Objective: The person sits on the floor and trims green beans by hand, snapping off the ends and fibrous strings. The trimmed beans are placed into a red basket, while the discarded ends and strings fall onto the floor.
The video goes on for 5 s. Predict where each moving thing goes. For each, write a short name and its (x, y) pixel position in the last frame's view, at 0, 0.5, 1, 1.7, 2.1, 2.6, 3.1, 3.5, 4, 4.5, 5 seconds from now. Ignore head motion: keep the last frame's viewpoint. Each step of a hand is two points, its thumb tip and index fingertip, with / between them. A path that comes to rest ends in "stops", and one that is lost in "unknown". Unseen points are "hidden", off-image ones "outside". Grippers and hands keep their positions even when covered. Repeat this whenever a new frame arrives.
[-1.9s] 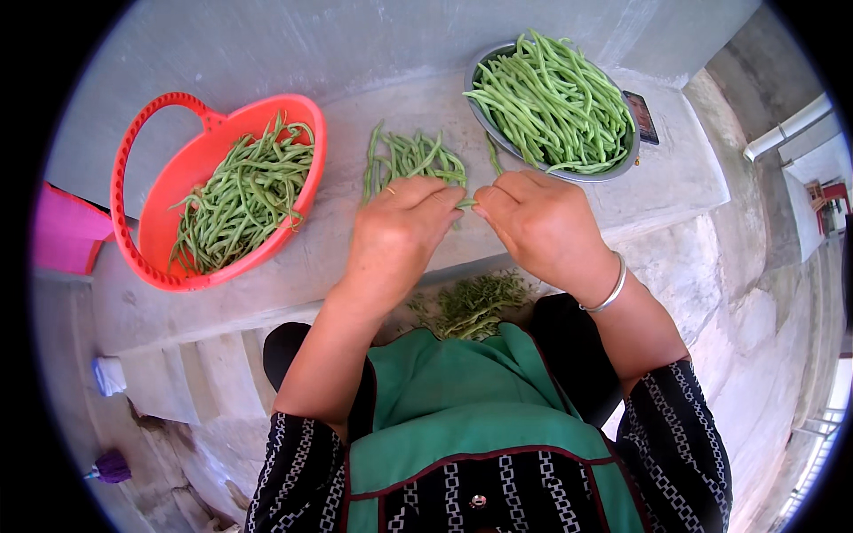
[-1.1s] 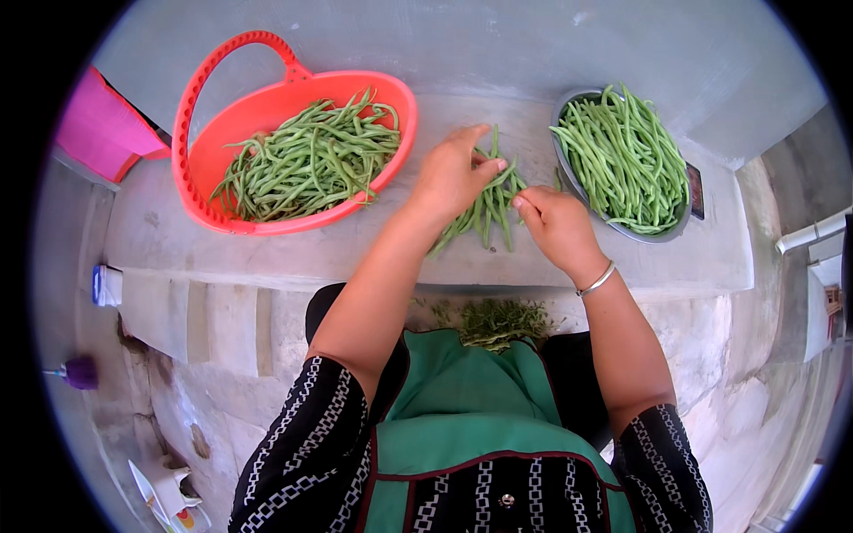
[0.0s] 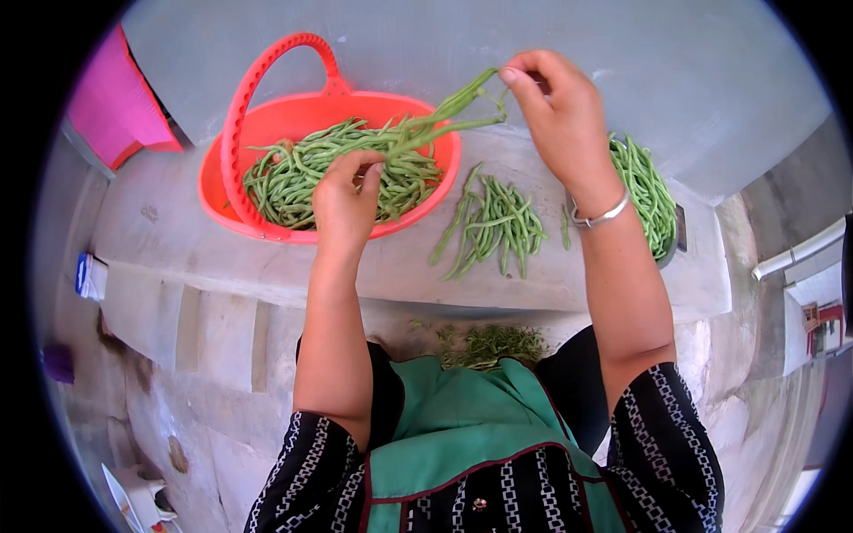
long green bean: (450, 104) (566, 286) (548, 246) (542, 218) (500, 161) (531, 156) (577, 259) (577, 261) (548, 236) (488, 233) hidden
green bean: (426, 135) (567, 317) (545, 277) (552, 286) (568, 268) (571, 250) (575, 303) (587, 303) (579, 289) (602, 285) (560, 305)
green bean: hidden hidden hidden hidden hidden hidden hidden hidden hidden (635, 295) (575, 306)
left hand: (376, 169)/(376, 158) (559, 255)/(564, 246) (549, 253)/(548, 243) (521, 187)/(528, 185) (377, 135)/(398, 121) (404, 137)/(418, 124) (573, 269)/(574, 250) (574, 267)/(577, 252) (526, 203)/(524, 182) (494, 235)/(500, 218) (574, 274)/(575, 268)
right hand: (509, 74)/(515, 72) (587, 244)/(596, 238) (568, 253)/(572, 245) (582, 250)/(582, 242) (573, 233)/(557, 224) (588, 222)/(572, 223) (596, 266)/(597, 257) (592, 268)/(599, 267) (607, 258)/(604, 261) (633, 235)/(626, 240) (597, 235)/(584, 239)

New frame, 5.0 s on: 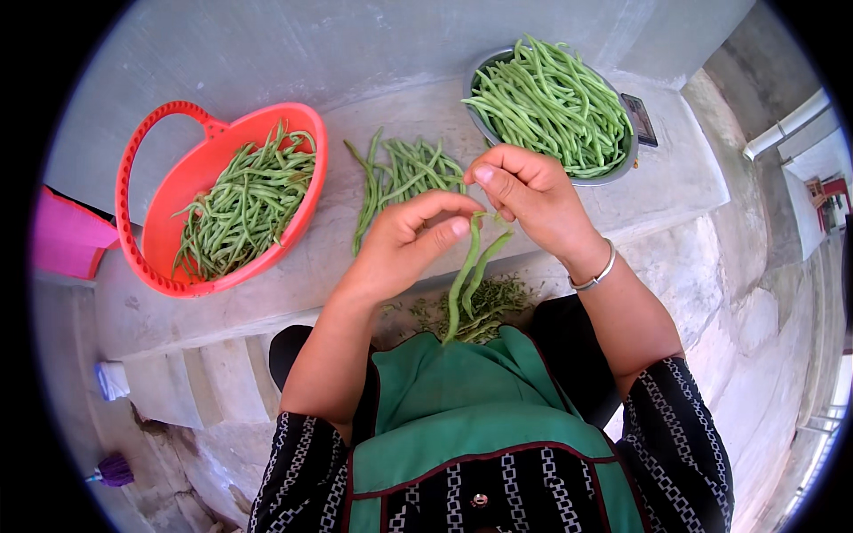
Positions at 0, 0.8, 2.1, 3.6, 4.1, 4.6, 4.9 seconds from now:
green bean: (461, 273) (450, 213) (389, 179) hidden hidden hidden hidden
green bean: (480, 269) hidden (469, 241) (452, 264) (453, 215) (396, 177) (365, 158)
left hand: (469, 230)/(476, 218) (442, 222)/(442, 205) (303, 154)/(300, 138) (469, 224)/(475, 218) (450, 224)/(454, 207) (356, 158)/(368, 149) (279, 155)/(294, 140)
right hand: (479, 172)/(468, 181) (474, 219)/(472, 207) (460, 199)/(461, 198) (491, 177)/(484, 178) (473, 213)/(470, 202) (470, 213)/(467, 204) (466, 215)/(458, 204)

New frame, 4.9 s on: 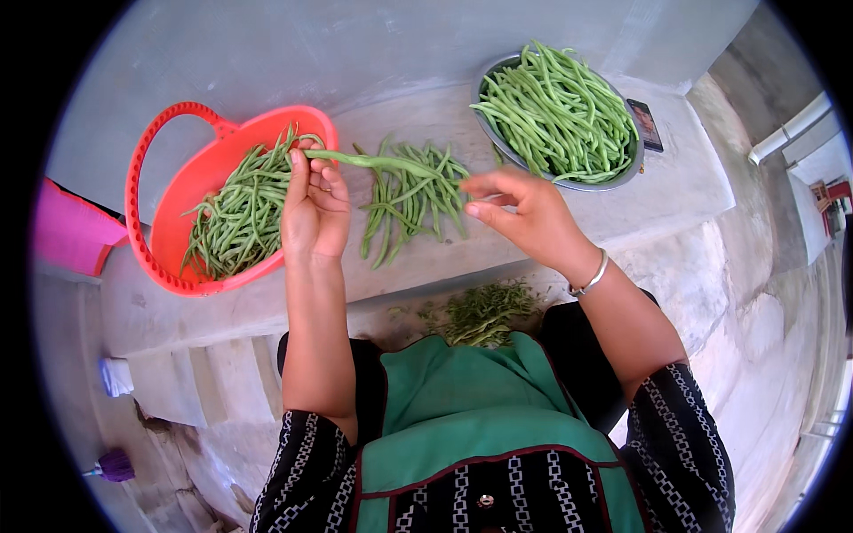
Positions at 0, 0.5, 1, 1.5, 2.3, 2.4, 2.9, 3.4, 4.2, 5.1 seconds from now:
green bean: (376, 161) (448, 194) (457, 211) (443, 209) hidden hidden hidden hidden hidden hidden
curved green bean: hidden hidden hidden hidden (311, 180) (304, 166) (365, 134) (413, 107) (453, 174) (471, 177)
left hand: (290, 157)/(306, 142) (434, 196)/(433, 168) (454, 205)/(450, 193) (417, 178)/(414, 168) (310, 181)/(309, 165) (303, 171)/(301, 159) (277, 143)/(281, 128) (342, 147)/(343, 133) (448, 193)/(445, 178) (460, 216)/(472, 194)
right hand: (475, 218)/(467, 207) (483, 207)/(483, 194) (473, 204)/(471, 190) (466, 193)/(462, 181) (421, 247)/(415, 243) (428, 246)/(423, 242) (464, 262)/(447, 247) (428, 206)/(416, 206) (465, 177)/(470, 169) (513, 146)/(516, 133)

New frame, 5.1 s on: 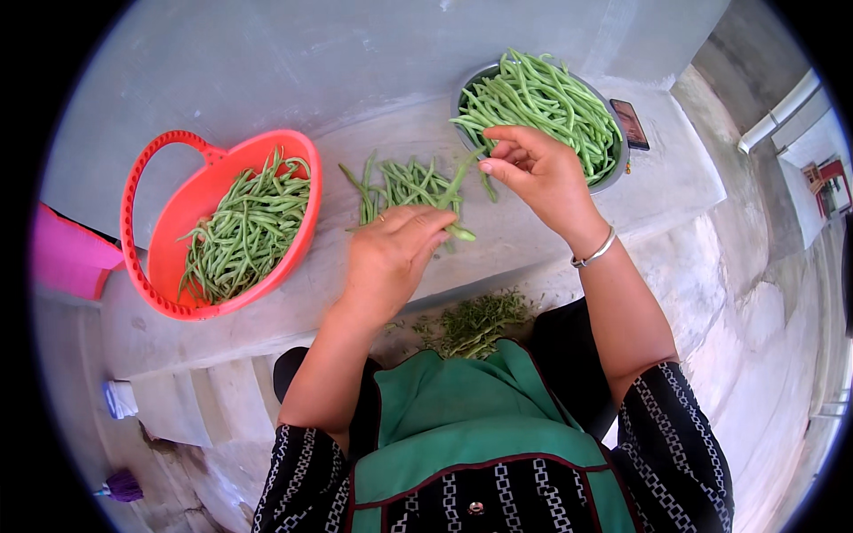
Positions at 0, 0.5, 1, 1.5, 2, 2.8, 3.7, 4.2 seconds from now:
curved green bean: (449, 195) (425, 279) (435, 311) (416, 204) (407, 218) stops
long wavy green bean: hidden hidden hidden hidden (273, 186) (314, 155) (424, 216) (331, 184)
left hand: (440, 234)/(449, 212) (432, 222)/(430, 193) (436, 265)/(438, 251) (402, 193)/(401, 174) (276, 197)/(277, 179) (296, 175)/(306, 145) (406, 190)/(404, 169) (247, 169)/(248, 150)
right hand: (489, 160)/(491, 148) (448, 211)/(449, 198) (457, 249)/(454, 254) (463, 235)/(459, 233) (395, 315)/(383, 307) (430, 223)/(429, 202) (464, 204)/(469, 193) (445, 238)/(446, 222)

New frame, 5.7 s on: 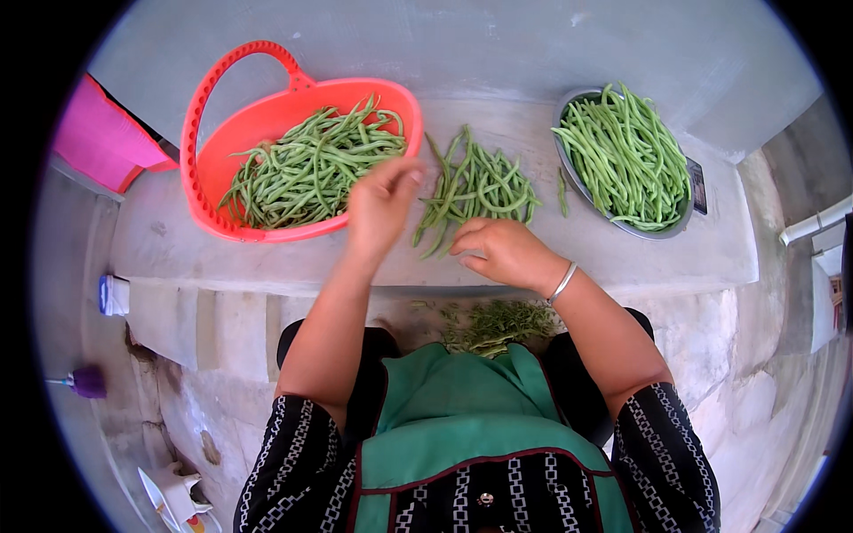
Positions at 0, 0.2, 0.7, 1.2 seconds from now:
green bean: hidden (351, 141) (288, 83) (512, 196)
left hand: (416, 181)/(421, 169) (357, 155)/(361, 140) (302, 98)/(308, 77) (507, 205)/(527, 185)
right hand: (465, 251)/(458, 244) (436, 218)/(436, 213) (456, 204)/(454, 200) (606, 201)/(600, 176)

